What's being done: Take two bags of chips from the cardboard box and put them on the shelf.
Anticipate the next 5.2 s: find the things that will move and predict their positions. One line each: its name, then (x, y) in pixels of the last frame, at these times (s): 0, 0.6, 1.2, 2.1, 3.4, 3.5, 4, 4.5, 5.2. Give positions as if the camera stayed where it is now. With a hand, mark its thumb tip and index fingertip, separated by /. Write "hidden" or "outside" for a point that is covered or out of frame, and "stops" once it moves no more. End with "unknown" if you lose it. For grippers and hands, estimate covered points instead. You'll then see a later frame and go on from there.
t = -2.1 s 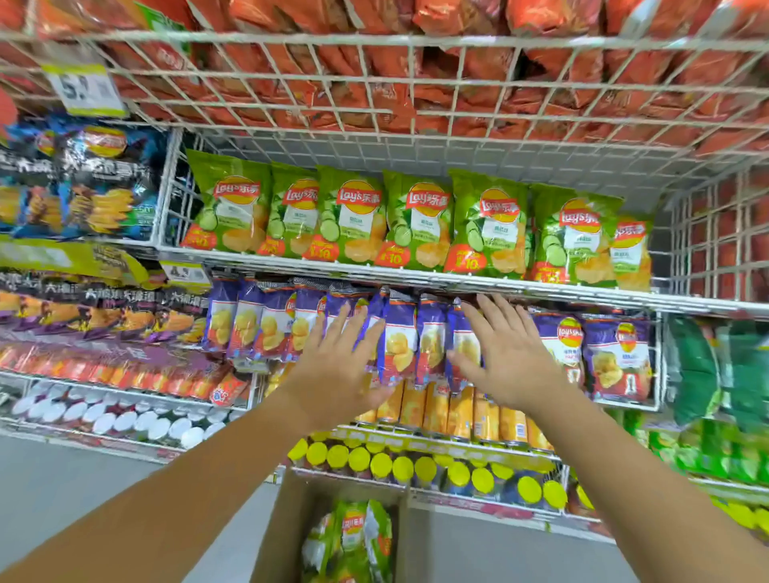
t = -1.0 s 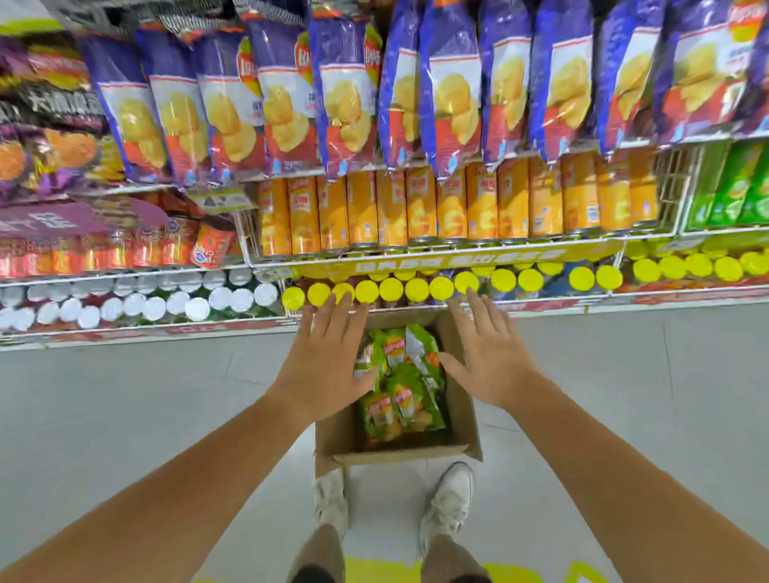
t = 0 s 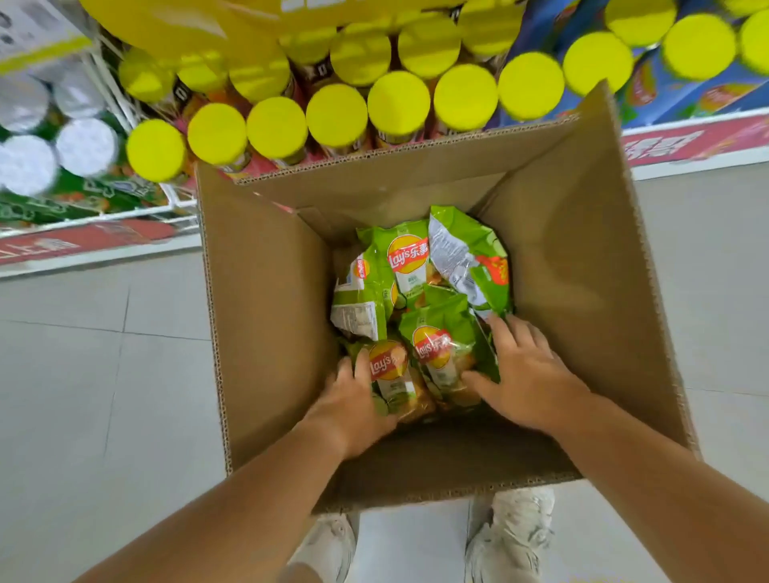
green Lay's cucumber chip bag: (393, 379) (393, 383) (394, 389) (360, 409) hidden hidden hidden hidden hidden
green Lay's cucumber chip bag: (445, 355) (446, 360) (450, 363) (487, 363) hidden hidden hidden hidden hidden
left hand: (404, 416)/(365, 344) (411, 411)/(348, 375) (394, 382)/(372, 374) (373, 391)/(344, 365) unknown
right hand: (460, 364)/(490, 304) (457, 374)/(487, 320) (456, 372)/(462, 344) (489, 371)/(496, 347) unknown

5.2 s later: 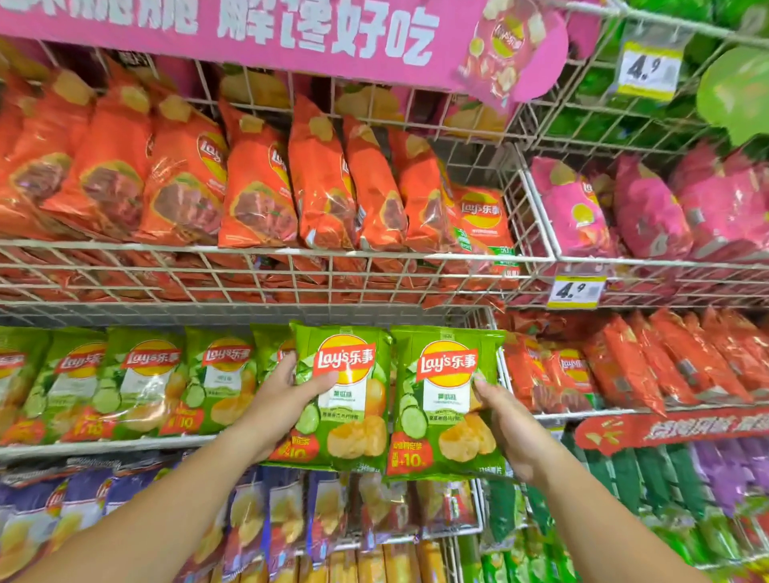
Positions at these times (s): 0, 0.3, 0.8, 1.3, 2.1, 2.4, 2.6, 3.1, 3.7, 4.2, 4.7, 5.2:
green Lay's cucumber chip bag: (336, 398) (347, 362) (357, 361) (360, 368) (370, 360) (365, 372) (364, 370) stops
green Lay's cucumber chip bag: (446, 403) (436, 373) (436, 366) (435, 377) (435, 373) (436, 372) (437, 365) stops
left hand: (335, 364)/(297, 339) (348, 334)/(324, 322) (362, 334)/(332, 325) (357, 338)/(323, 330) (368, 341)/(358, 334) (367, 352)/(330, 344) (365, 353)/(324, 341) (365, 353)/(321, 343) (347, 383)/(316, 345) (310, 550)/(265, 486) outside outside
right hand: (474, 375)/(474, 378) (441, 359)/(444, 357) (437, 348)/(451, 350) (430, 366)/(460, 342) (412, 388)/(420, 348) (415, 385)/(421, 346) (405, 371)/(413, 337) (377, 384)/(384, 341) (392, 403)/(399, 362) (388, 483)/(401, 449) outside outside

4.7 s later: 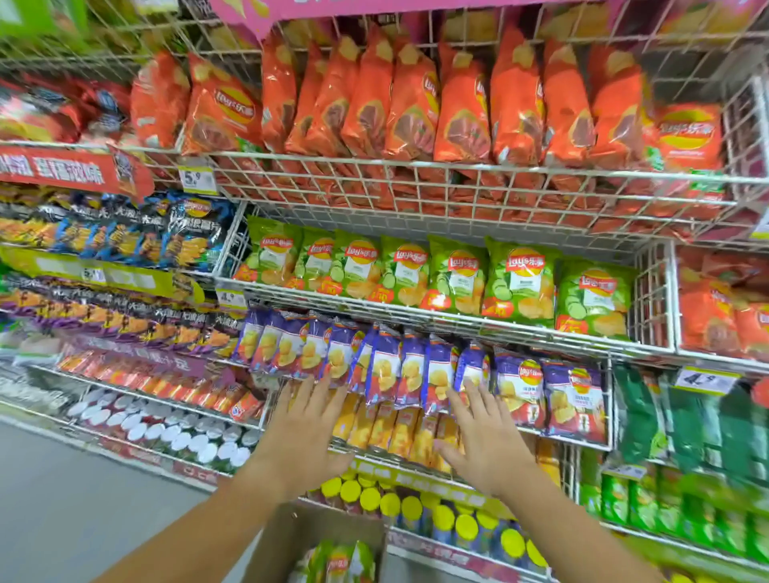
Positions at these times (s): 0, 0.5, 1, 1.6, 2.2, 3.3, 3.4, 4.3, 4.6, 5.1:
green Lay's cucumber chip bag: (312, 565) (312, 565) (312, 565) (312, 565) (302, 577) (321, 582) (324, 582) outside outside (347, 573)
green Lay's cucumber chip bag: (339, 565) (339, 565) (339, 565) (339, 565) (339, 565) (339, 565) (339, 565) (330, 582) (328, 578) (302, 547)
left hand: (351, 462)/(331, 403) (268, 495)/(277, 433) (279, 518)/(288, 472) outside/(291, 549) outside/(296, 571) (318, 560)/(323, 566) (320, 554)/(324, 563) outside/(324, 580) outside/(329, 576) (304, 549)/(306, 539)
right hand: (438, 442)/(458, 414) (324, 469)/(357, 459) (326, 523)/(352, 505) outside/(347, 556) outside/(351, 569) outside outside outside outside (355, 574)/(356, 570)

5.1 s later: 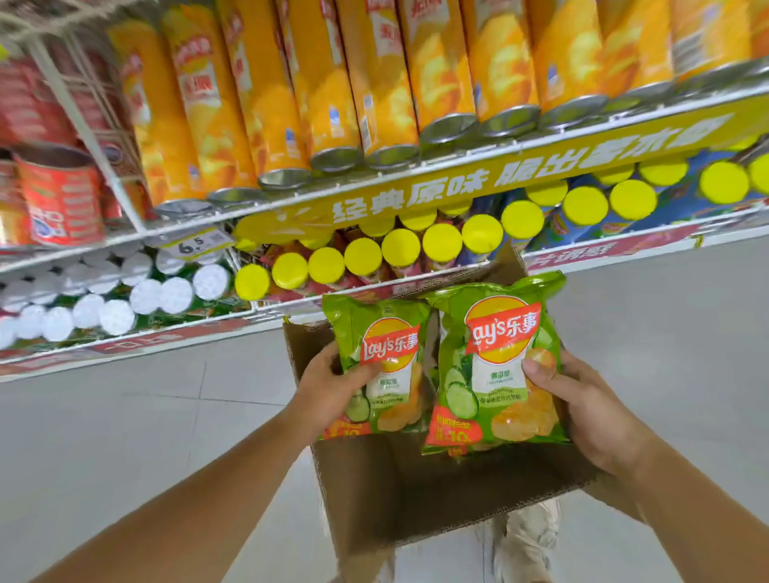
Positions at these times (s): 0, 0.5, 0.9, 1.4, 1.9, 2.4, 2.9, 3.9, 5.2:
green Lay's cucumber chip bag: (495, 364) (533, 376) hidden hidden hidden hidden hidden hidden hidden
green Lay's cucumber chip bag: (377, 364) (207, 369) hidden hidden hidden hidden hidden hidden hidden
left hand: (382, 366)/(373, 347) (191, 360)/(196, 317) unknown
right hand: (527, 364)/(507, 349) (640, 392)/(551, 340) unknown

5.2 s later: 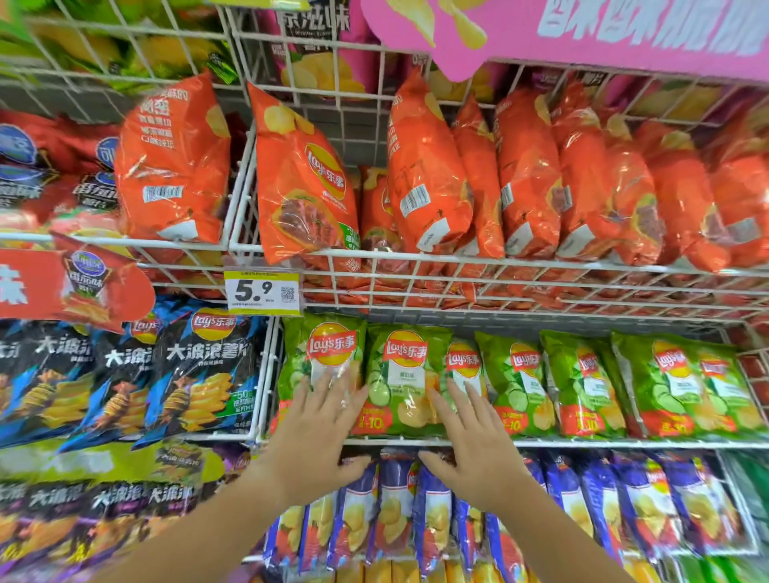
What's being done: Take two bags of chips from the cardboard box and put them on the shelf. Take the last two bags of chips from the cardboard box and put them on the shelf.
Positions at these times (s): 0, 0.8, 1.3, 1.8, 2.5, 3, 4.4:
left hand: (368, 461)/(357, 394) outside/(411, 572) outside outside outside outside outside
right hand: (421, 447)/(433, 386) outside/(493, 552) outside outside outside outside outside

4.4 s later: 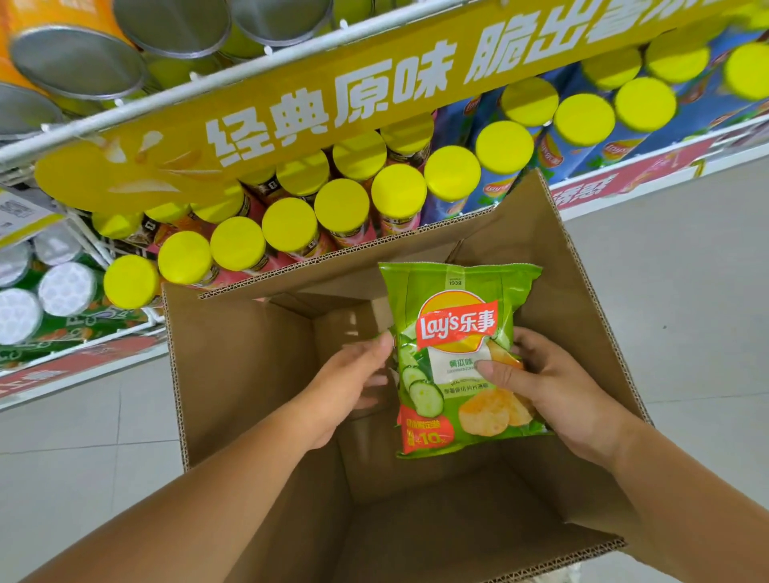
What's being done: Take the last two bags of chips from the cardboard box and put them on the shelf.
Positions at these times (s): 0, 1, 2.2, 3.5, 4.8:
green Lay's cucumber chip bag: (461, 357) (527, 324) hidden hidden hidden
left hand: (392, 335)/(393, 344) (403, 371)/(389, 357) unknown
right hand: (479, 373)/(478, 338) (549, 339)/(528, 315) unknown

